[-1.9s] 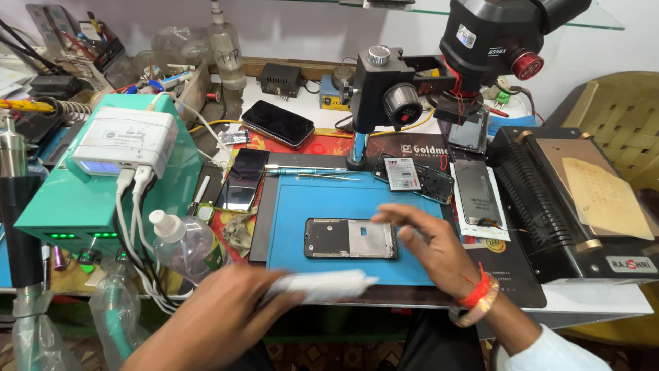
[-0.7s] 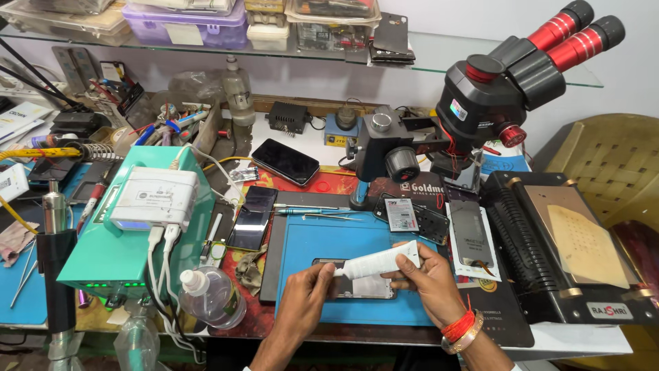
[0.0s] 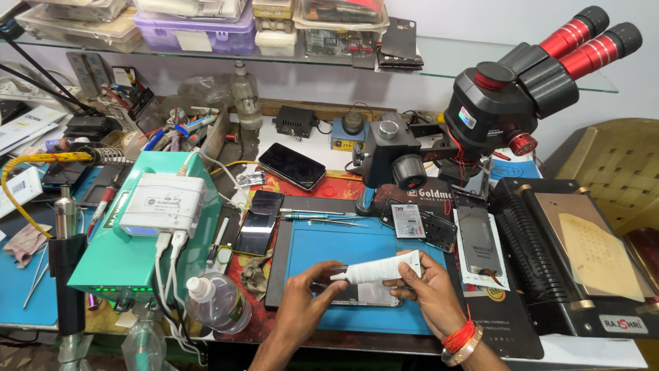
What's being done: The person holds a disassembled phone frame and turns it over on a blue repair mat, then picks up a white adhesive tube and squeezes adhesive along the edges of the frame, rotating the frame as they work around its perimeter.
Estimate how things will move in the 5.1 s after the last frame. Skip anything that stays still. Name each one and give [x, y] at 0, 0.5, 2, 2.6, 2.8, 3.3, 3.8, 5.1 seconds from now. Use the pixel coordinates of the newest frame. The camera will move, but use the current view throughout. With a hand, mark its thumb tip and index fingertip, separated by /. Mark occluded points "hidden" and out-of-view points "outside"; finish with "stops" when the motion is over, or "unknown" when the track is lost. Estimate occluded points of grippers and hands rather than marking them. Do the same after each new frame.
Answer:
white adhesive tube: [383, 269] [375, 275] [396, 262] [401, 260] [399, 263] [391, 269] [366, 265] [361, 268]
small white tube cap: [337, 276] [331, 282] [318, 250] [313, 227] [312, 232] [299, 248] stops
left hand: [341, 280]/[342, 270] [326, 267]/[323, 300] [315, 253]/[316, 245] [310, 233]/[307, 215] [315, 257]/[312, 233] [326, 323]/[315, 254] [325, 318]/[314, 248] [324, 314]/[309, 258]
right hand: [402, 264]/[395, 261] [396, 272]/[390, 264] [415, 259]/[408, 257] [422, 257]/[414, 254] [420, 261]/[412, 258] [409, 266]/[403, 263] [381, 264]/[377, 254] [372, 266]/[370, 257]

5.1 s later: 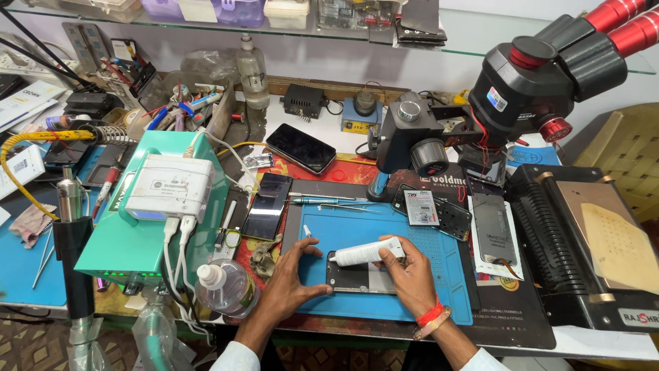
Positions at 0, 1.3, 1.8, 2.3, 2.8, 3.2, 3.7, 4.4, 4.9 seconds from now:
white adhesive tube: [369, 251] [368, 254] [367, 252] [367, 252] [367, 251] [367, 250] [377, 252] [378, 274] [377, 274]
left hand: [331, 297]/[316, 241] [330, 293]/[318, 257] [330, 292]/[318, 257] [330, 292]/[319, 259] [331, 295]/[320, 261] [330, 295]/[320, 259] [333, 303]/[327, 276] [340, 304]/[339, 292] [340, 304]/[339, 293]
right hand: [379, 250]/[378, 241] [377, 254]/[378, 244] [378, 252]/[378, 241] [376, 253]/[377, 241] [375, 252]/[377, 242] [375, 251]/[377, 240] [389, 253]/[390, 243] [391, 281]/[392, 270] [388, 281]/[390, 268]

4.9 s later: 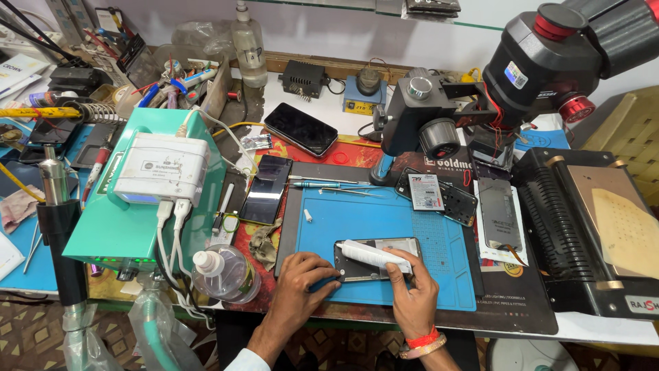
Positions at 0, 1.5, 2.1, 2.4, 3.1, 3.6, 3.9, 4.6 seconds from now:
white adhesive tube: [376, 257] [372, 260] [374, 261] [376, 261] [381, 261] [384, 260] [387, 261] [393, 262]
left hand: [338, 286]/[337, 275] [336, 287]/[335, 279] [336, 287]/[335, 279] [336, 286]/[335, 278] [335, 285]/[334, 279] [335, 285]/[334, 277] [335, 285]/[334, 278] [338, 297]/[327, 221]
right hand: [387, 264]/[389, 251] [382, 272]/[387, 256] [384, 274]/[389, 257] [386, 273]/[391, 257] [392, 274]/[396, 257] [395, 272]/[400, 256] [397, 273]/[403, 256] [402, 273]/[407, 258]

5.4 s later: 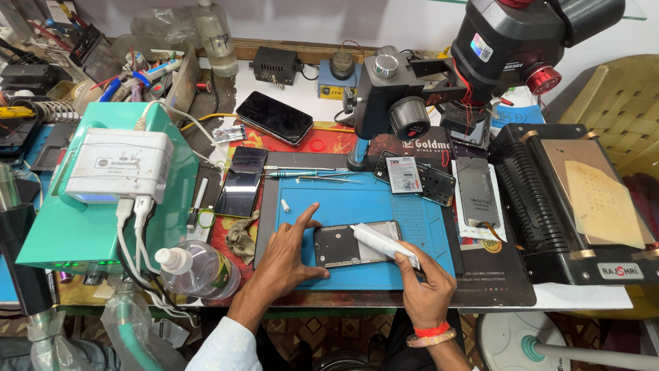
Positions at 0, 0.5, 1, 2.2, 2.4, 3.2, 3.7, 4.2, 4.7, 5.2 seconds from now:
white adhesive tube: [386, 245] [390, 245] [391, 245] [406, 244] [409, 244] [409, 245] [407, 245] [412, 244] [414, 243] [421, 243]
right hand: [397, 255]/[402, 240] [399, 256]/[405, 241] [403, 256]/[409, 240] [419, 253]/[425, 239] [420, 254]/[427, 239] [421, 255]/[428, 241] [417, 255]/[425, 242] [424, 254]/[430, 241] [425, 254]/[433, 241] [433, 253]/[441, 239]

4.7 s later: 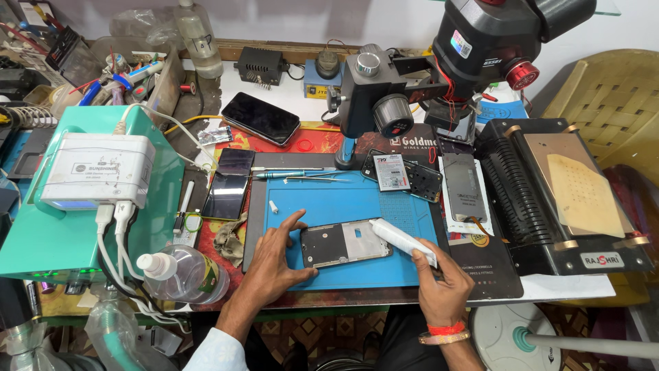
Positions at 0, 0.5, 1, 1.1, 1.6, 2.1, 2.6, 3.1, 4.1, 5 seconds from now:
left hand: [314, 280]/[303, 209] [314, 279]/[302, 211] [314, 280]/[303, 209] [314, 280]/[304, 209] [314, 279]/[303, 210] [314, 280]/[302, 211] [311, 274]/[288, 202] [315, 272]/[286, 198] [320, 272]/[291, 198] [319, 271]/[292, 197]
right hand: [415, 252]/[421, 238] [422, 250]/[430, 236] [423, 249]/[430, 236] [422, 250]/[430, 236] [425, 249]/[433, 236] [426, 248]/[434, 235] [428, 245]/[434, 234] [418, 244]/[424, 232] [423, 246]/[429, 234] [424, 247]/[430, 234]

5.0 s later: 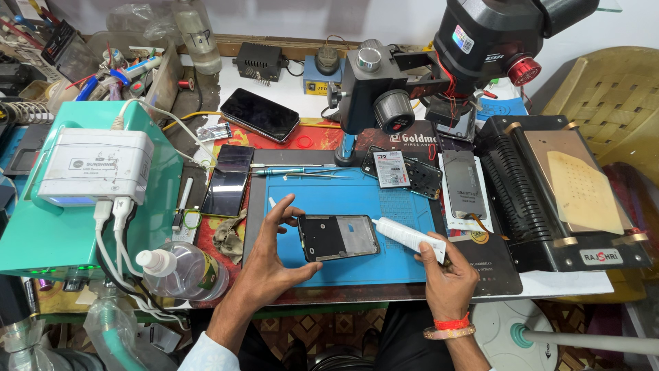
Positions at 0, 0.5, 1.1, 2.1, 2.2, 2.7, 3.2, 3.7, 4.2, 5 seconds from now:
white adhesive tube: [410, 238] [410, 239] [411, 241] [412, 245] [414, 245] [415, 250] [418, 255] [419, 259] [420, 265] [420, 270]
right hand: [423, 245]/[429, 232] [424, 245]/[429, 233] [424, 246]/[429, 235] [426, 251]/[432, 239] [427, 252]/[433, 239] [428, 256]/[434, 243] [431, 262]/[438, 248] [433, 266]/[440, 251] [434, 272]/[444, 258] [434, 278]/[444, 263]

